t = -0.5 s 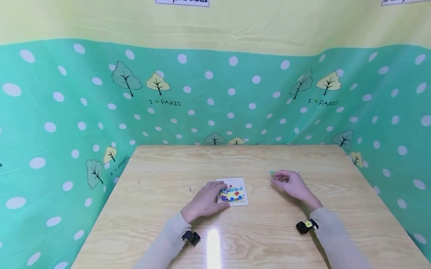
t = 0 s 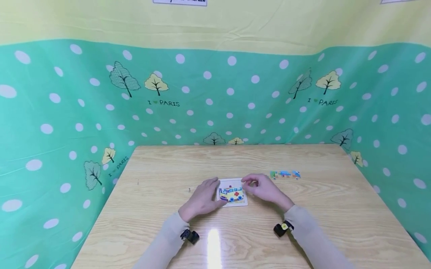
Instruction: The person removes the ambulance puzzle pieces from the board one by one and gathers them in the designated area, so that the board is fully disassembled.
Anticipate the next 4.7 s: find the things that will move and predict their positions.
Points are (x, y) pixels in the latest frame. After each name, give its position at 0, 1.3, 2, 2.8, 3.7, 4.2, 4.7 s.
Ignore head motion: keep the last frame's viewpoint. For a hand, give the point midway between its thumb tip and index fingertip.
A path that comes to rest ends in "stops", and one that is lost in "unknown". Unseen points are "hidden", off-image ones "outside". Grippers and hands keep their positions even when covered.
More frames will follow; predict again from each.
ambulance windshield puzzle piece: (223, 191) (224, 192) (223, 192) (228, 190) (240, 186) (248, 186) (257, 184)
right hand: (241, 186) (223, 195) (223, 191) (227, 187) (240, 183) (248, 182) (258, 181)

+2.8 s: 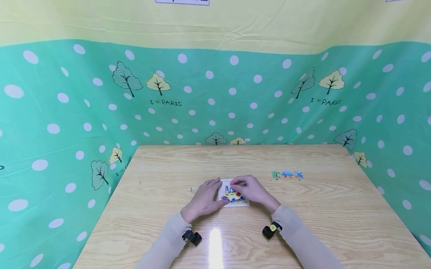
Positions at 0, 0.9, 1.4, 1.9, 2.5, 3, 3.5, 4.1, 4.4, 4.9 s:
ambulance windshield puzzle piece: (230, 190) (242, 186) (250, 186) (259, 185) (272, 183) (279, 183) (277, 183) (278, 183) (278, 184) hidden
right hand: (229, 187) (242, 183) (250, 182) (260, 181) (273, 178) (280, 179) (278, 186) (279, 187) (278, 187) (269, 186)

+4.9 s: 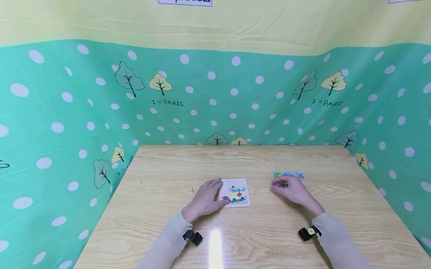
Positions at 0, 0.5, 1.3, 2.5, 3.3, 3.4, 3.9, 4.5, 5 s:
right hand: (270, 187) (258, 188) (242, 191) (229, 194) (230, 194) (230, 193) (231, 188) stops

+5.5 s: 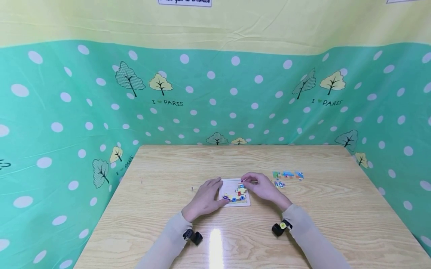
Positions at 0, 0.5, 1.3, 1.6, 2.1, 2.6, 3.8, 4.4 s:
yellow ambulance window puzzle piece: (242, 188) (250, 187) (264, 186) (271, 185) (279, 184) (289, 181) stops
right hand: (240, 184) (249, 183) (264, 181) (270, 180) (280, 179) (289, 177) (290, 180) (290, 183)

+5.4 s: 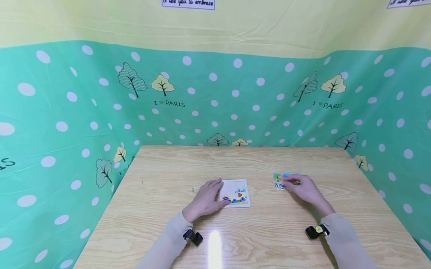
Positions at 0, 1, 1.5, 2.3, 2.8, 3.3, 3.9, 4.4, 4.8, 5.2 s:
right hand: (282, 183) (261, 185) (251, 187) (237, 195) (236, 195) (236, 195) (238, 190) (238, 189) (239, 189) (244, 188)

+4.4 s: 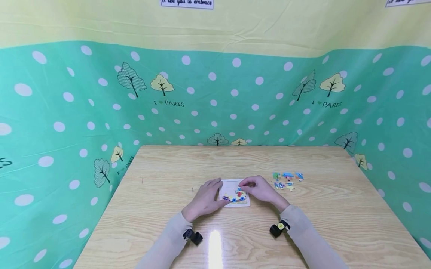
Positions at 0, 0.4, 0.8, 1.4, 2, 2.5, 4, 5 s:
red cross puzzle piece: (240, 191) (242, 191) (245, 192) (255, 190) (264, 189) (270, 188) (302, 185) (302, 186)
right hand: (238, 188) (239, 188) (244, 188) (253, 187) (262, 185) (268, 184) (300, 181) (303, 187)

